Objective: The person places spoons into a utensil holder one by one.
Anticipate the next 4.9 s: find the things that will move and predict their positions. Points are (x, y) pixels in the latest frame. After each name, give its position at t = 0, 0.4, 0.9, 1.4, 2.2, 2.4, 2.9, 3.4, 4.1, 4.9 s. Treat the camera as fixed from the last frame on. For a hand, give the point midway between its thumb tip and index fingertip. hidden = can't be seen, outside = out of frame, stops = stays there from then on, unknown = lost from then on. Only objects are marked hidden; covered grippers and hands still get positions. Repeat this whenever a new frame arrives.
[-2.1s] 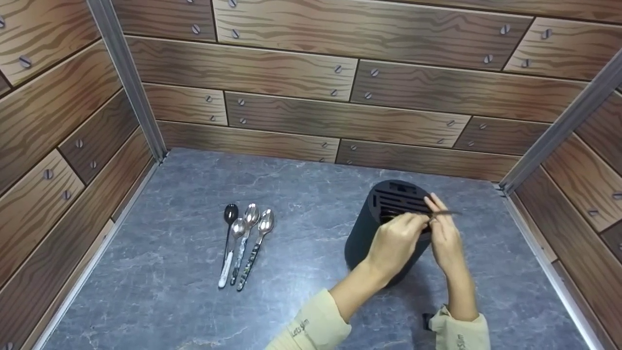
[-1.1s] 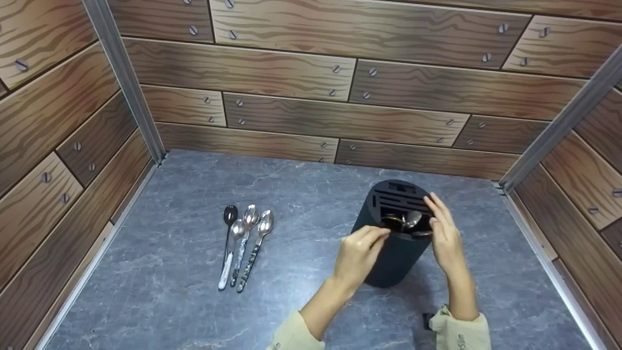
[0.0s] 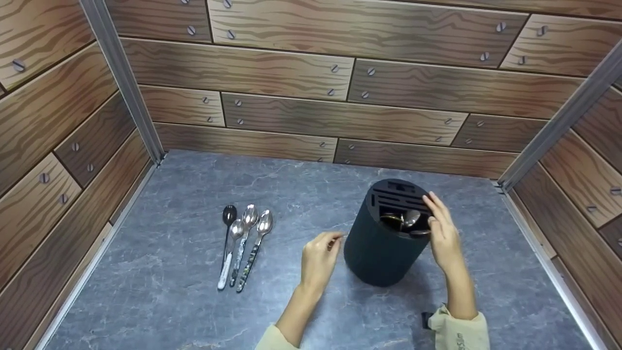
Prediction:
spoon with black-and-white patterned handle: (255, 250) (255, 250) (255, 250) (255, 250) (257, 246) (256, 246) (257, 245) (266, 238) (280, 237) (288, 239)
left hand: (351, 239) (331, 236) (306, 240) (283, 242) (267, 244) (266, 244) (266, 248) (277, 246) (292, 242) (300, 244)

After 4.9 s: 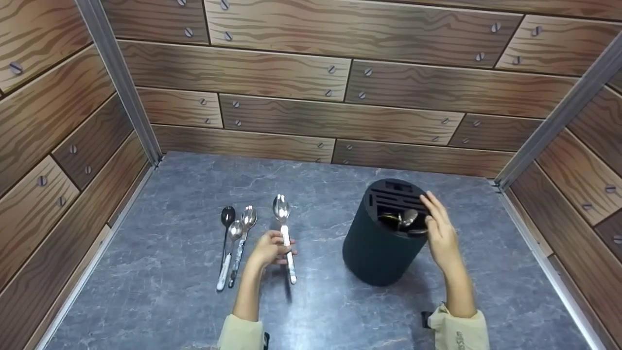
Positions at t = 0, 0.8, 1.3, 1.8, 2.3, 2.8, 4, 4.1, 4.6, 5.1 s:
spoon with black-and-white patterned handle: (287, 239) (290, 229) (296, 221) (301, 213) (304, 204) (317, 187) (382, 170) (390, 172) (427, 187) (441, 213)
left hand: (299, 244) (304, 233) (309, 228) (313, 220) (317, 212) (330, 198) (392, 181) (399, 182) (431, 197) (435, 217)

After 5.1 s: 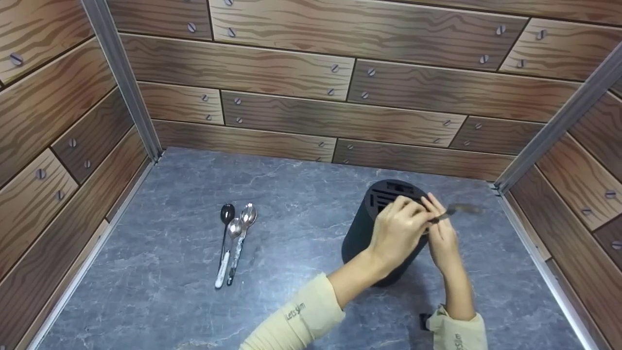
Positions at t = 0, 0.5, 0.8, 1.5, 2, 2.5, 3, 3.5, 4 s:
spoon with black-and-white patterned handle: (442, 215) (428, 231) stops
left hand: (436, 219) (414, 221) (400, 222) (362, 225) (323, 221) (296, 225) (272, 237) (248, 254) (248, 255)

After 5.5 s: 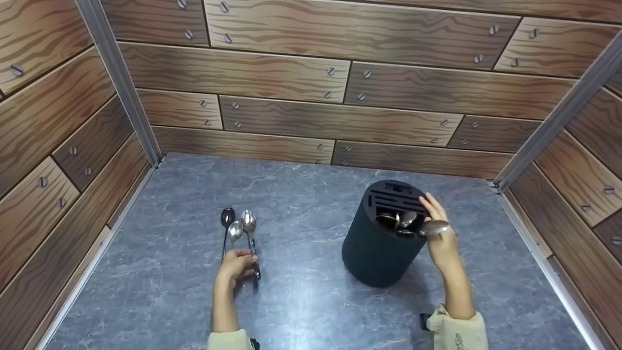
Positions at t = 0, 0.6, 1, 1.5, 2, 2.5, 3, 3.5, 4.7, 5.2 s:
spoon with blue patterned handle: (252, 244) (255, 236) (260, 231) (262, 227) (267, 224) (281, 218) (296, 214) (315, 210) (347, 181) (360, 178)
left hand: (266, 257) (269, 254) (272, 250) (275, 246) (281, 243) (294, 239) (309, 235) (326, 230) (357, 197) (369, 191)

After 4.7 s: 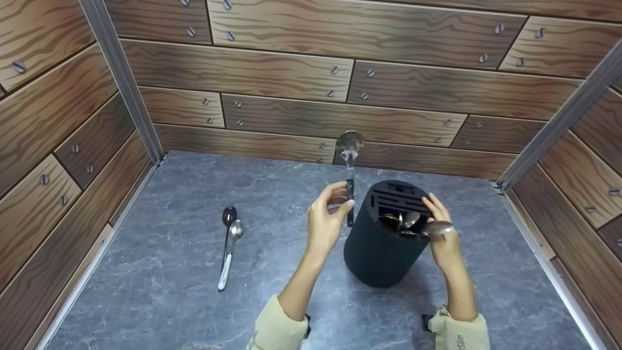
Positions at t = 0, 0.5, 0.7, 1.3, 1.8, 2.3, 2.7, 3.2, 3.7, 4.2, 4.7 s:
spoon with blue patterned handle: (350, 181) (363, 179) (367, 182) (376, 189) (387, 181) (394, 175) (389, 190) stops
left hand: (360, 197) (372, 192) (376, 192) (387, 200) (392, 196) (394, 199) (375, 208) (345, 221) (307, 233) (261, 239) (244, 251)

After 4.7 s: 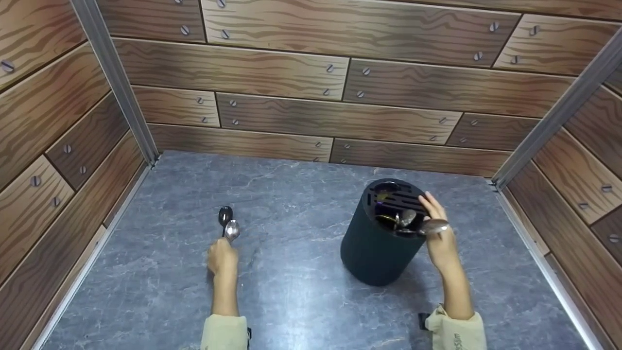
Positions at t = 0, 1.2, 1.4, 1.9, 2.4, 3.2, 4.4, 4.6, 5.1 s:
spoon with white handle: (227, 246) (238, 249) (241, 248) (250, 245) (262, 243) (286, 241) (314, 237) (320, 235) (333, 234)
left hand: (241, 251) (248, 249) (253, 247) (262, 244) (273, 241) (299, 242) (324, 239) (330, 238) (343, 237)

